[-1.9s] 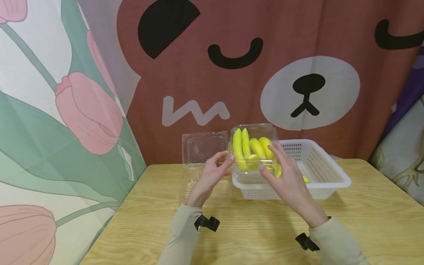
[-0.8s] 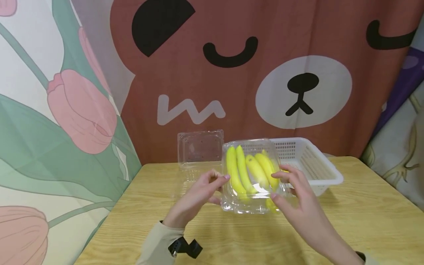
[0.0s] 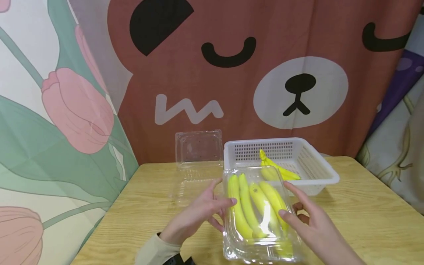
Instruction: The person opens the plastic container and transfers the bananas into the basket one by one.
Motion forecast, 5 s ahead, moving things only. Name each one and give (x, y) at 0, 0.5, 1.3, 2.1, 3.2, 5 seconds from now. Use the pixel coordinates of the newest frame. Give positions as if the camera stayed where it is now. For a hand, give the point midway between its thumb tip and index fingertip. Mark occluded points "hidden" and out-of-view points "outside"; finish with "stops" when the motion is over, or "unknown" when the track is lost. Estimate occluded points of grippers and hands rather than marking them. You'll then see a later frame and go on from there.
clear plastic clamshell container: (258, 214) (264, 227) (266, 231) (265, 231) (264, 232) (265, 237)
yellow banana bunch: (268, 207) (273, 223) (275, 226) stops
yellow banana bunch: (242, 211) (248, 227) (251, 231) stops
left hand: (232, 189) (239, 205) (236, 206) (237, 219) stops
right hand: (282, 194) (284, 212) (280, 217) (262, 248) (271, 229) unknown

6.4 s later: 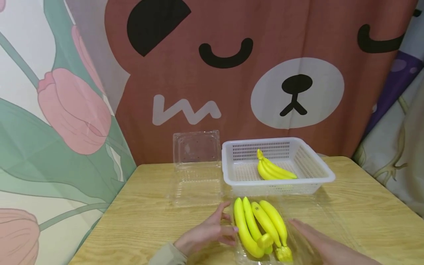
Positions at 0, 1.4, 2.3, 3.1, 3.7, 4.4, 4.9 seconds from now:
yellow banana bunch: (270, 224) (270, 222) (275, 219) (278, 212) (278, 203) (270, 177) (260, 162)
right hand: (294, 238) (261, 221) (265, 214) (269, 207) (272, 199) (266, 172) (256, 157)

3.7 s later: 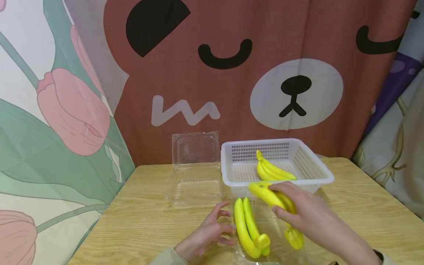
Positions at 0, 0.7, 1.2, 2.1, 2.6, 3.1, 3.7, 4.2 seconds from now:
yellow banana bunch: (278, 204) (269, 178) (259, 162) (250, 161) (247, 164) (247, 170) stops
right hand: (271, 200) (265, 172) (255, 158) (243, 157) (242, 161) (244, 160) (245, 157) (246, 164)

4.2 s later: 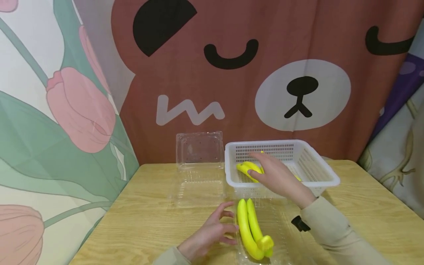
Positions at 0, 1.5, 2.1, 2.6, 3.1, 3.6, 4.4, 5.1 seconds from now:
yellow banana bunch: (250, 231) (250, 231) (250, 226) (251, 225) (251, 223) (251, 220) (250, 216) (255, 201)
right hand: (251, 165) (264, 237) (257, 256) (264, 249) (264, 245) (266, 239) (265, 237) (267, 221)

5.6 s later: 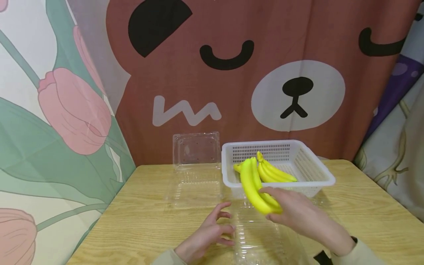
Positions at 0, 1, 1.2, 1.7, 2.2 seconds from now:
yellow banana bunch: (255, 189) (256, 157) (254, 156) (256, 159) (259, 163)
right hand: (265, 206) (265, 172) (264, 169) (264, 169) (267, 169)

